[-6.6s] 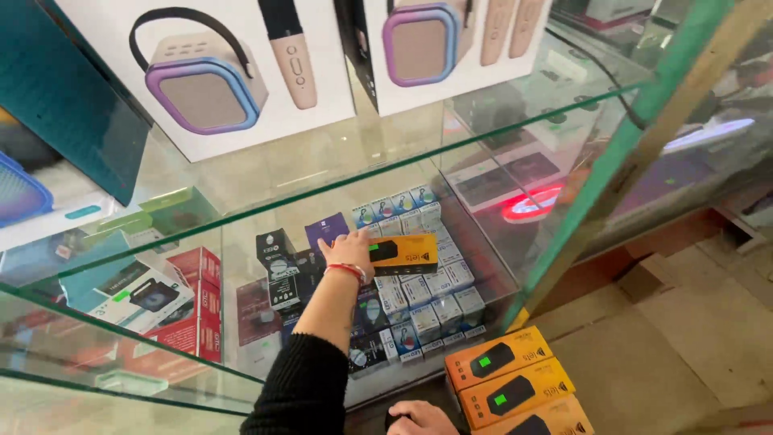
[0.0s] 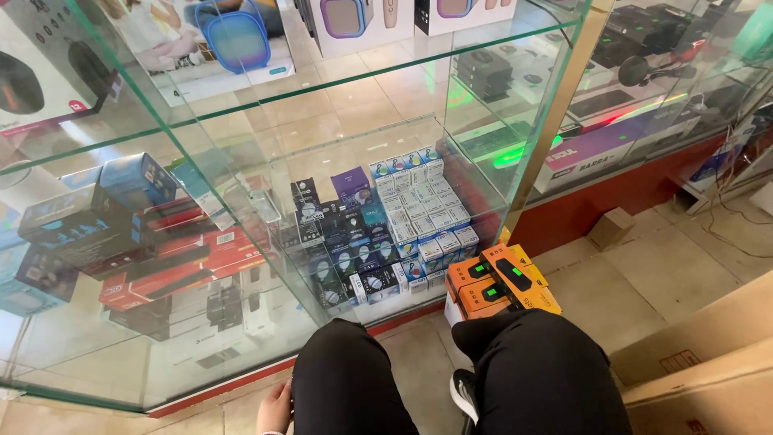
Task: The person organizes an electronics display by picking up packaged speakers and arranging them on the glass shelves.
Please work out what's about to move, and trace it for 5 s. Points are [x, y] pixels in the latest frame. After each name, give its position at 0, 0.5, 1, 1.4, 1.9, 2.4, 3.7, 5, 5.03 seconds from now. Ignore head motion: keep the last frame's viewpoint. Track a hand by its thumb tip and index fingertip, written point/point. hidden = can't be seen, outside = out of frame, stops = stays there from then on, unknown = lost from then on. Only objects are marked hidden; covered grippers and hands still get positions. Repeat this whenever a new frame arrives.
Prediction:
left hand: [291, 381]/[300, 386] [291, 368]/[299, 360] [360, 311]/[363, 304] [374, 284]/[396, 291] [296, 288]/[334, 254] [279, 288]/[322, 243] [377, 271]/[381, 241] [362, 279]/[385, 267] [370, 280]/[391, 269]

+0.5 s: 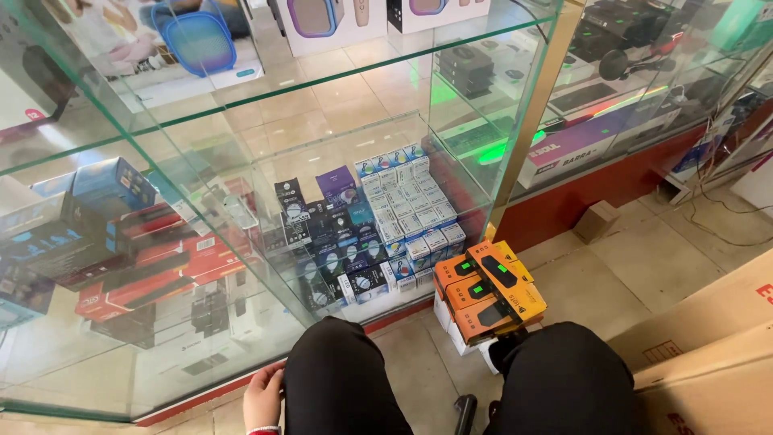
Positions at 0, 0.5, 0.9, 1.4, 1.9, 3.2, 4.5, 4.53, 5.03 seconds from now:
orange speaker box with green sticker: [502, 275] [502, 275] [502, 275] [502, 275] [502, 275] [502, 275] [496, 266] [496, 267] [472, 261]
left hand: [279, 374]/[287, 366] [347, 315]/[349, 308] [360, 288]/[383, 294] [279, 295]/[318, 260] [260, 298]/[304, 249] [360, 277]/[364, 245] [347, 284]/[370, 270] [355, 284]/[376, 272] [441, 287]/[437, 286]

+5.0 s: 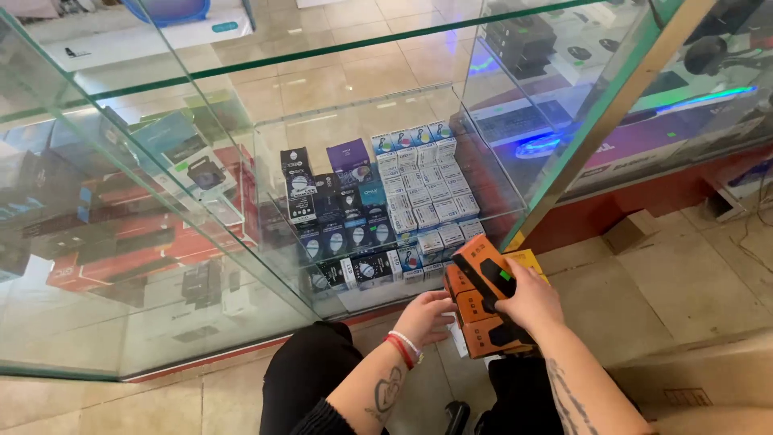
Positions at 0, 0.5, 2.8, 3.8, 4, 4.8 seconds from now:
orange speaker box with green sticker: [492, 274] [363, 193] [286, 115] stops
orange speaker box without sticker: [498, 336] [498, 336] [498, 336] [513, 332] [513, 329] [403, 231]
left hand: [452, 299]/[447, 294] [355, 198]/[363, 211] [301, 153]/[292, 132] [483, 336]/[459, 335] [478, 344]/[457, 340] [356, 233]/[335, 243]
right hand: [495, 306]/[505, 261] [453, 274]/[456, 238] [471, 299]/[455, 290] [532, 315]/[543, 315] [543, 310]/[547, 315] [444, 265]/[457, 224]

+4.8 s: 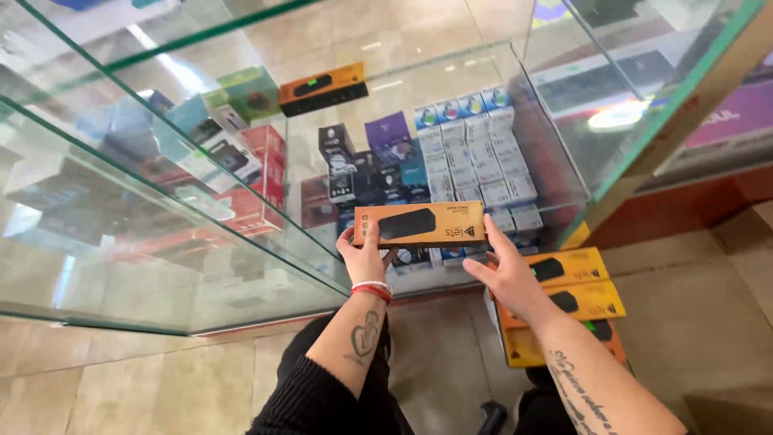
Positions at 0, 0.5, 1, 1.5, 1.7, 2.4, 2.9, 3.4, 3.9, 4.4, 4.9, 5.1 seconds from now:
orange speaker box without sticker: [418, 225] [364, 169] [359, 165] [331, 124] [326, 109] stops
orange speaker box with green sticker: [572, 302] [572, 302] [572, 302] [572, 302] [572, 302] [572, 302] [559, 305] [561, 307] [490, 263] [387, 201] [378, 194] [356, 169]
left hand: [373, 222]/[354, 230] [341, 192]/[311, 192] [420, 175]/[403, 146] [381, 128]/[365, 114] [372, 114]/[357, 98] [441, 144]/[417, 120] [515, 320]/[501, 305] [536, 315]/[510, 303] [450, 289]/[417, 261] [359, 221]/[337, 200] [394, 234]/[422, 186] [393, 190]/[398, 167]
right hand: [464, 268]/[488, 217] [468, 276]/[470, 235] [486, 266]/[480, 240] [497, 274]/[484, 257] [501, 278]/[488, 261] [554, 241]/[550, 226] [584, 287]/[594, 281] [593, 312]/[608, 313] [536, 278]/[573, 266] [417, 257]/[450, 199] [495, 255]/[503, 215] [509, 269]/[511, 239]

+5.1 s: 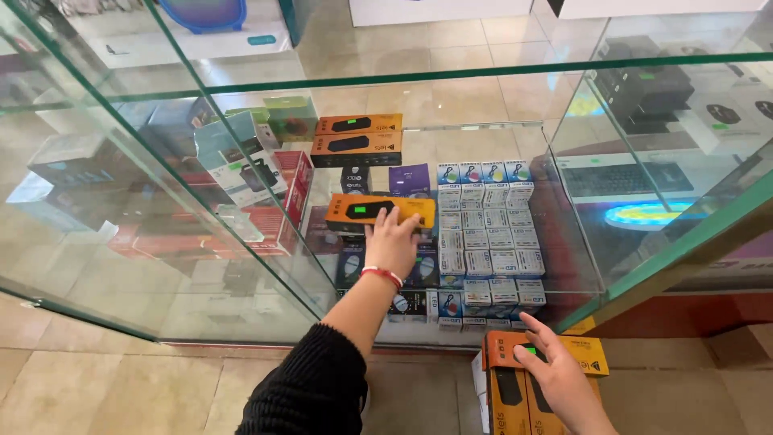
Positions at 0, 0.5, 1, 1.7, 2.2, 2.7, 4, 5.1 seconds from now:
orange speaker box with green sticker: [379, 211] [354, 172] stops
orange speaker box with green sticker: [550, 353] [550, 353] [550, 353] [546, 354] [531, 355] [424, 281] [350, 197] [338, 194]
left hand: [411, 239]/[420, 218] [396, 182]/[387, 177] [401, 181]/[388, 167] [517, 383]/[486, 346] [492, 347]/[462, 336] [375, 268]/[363, 267] [401, 207]/[361, 195] [512, 422]/[488, 409]
right hand: [517, 346]/[522, 315] [522, 339]/[518, 317] [529, 345]/[525, 328] [581, 366]/[607, 367] [555, 380]/[588, 394] [486, 336]/[494, 295] [494, 371]/[486, 348] [572, 362]/[574, 360]

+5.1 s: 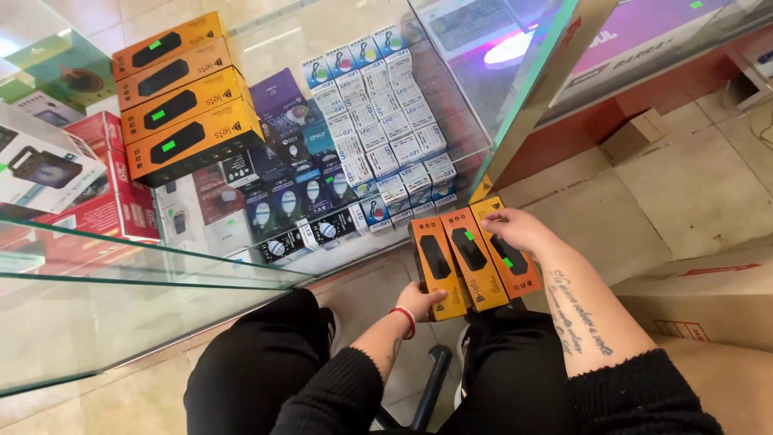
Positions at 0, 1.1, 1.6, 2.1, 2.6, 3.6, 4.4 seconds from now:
orange speaker box without sticker: [437, 265] [169, 105] [155, 66] [148, 38] [144, 27] [153, 32] [153, 32]
left hand: [453, 293]/[433, 290] [200, 99]/[216, 123] [185, 58]/[204, 82] [192, 65]/[168, 61] [187, 54]/[127, 46] [450, 256]/[446, 243] [471, 274]/[456, 264]
right hand: [483, 224]/[487, 220] [460, 228]/[457, 221] [463, 239]/[456, 228] [464, 246]/[456, 230] [467, 247]/[459, 234] [482, 235]/[494, 222] [479, 267]/[481, 271]

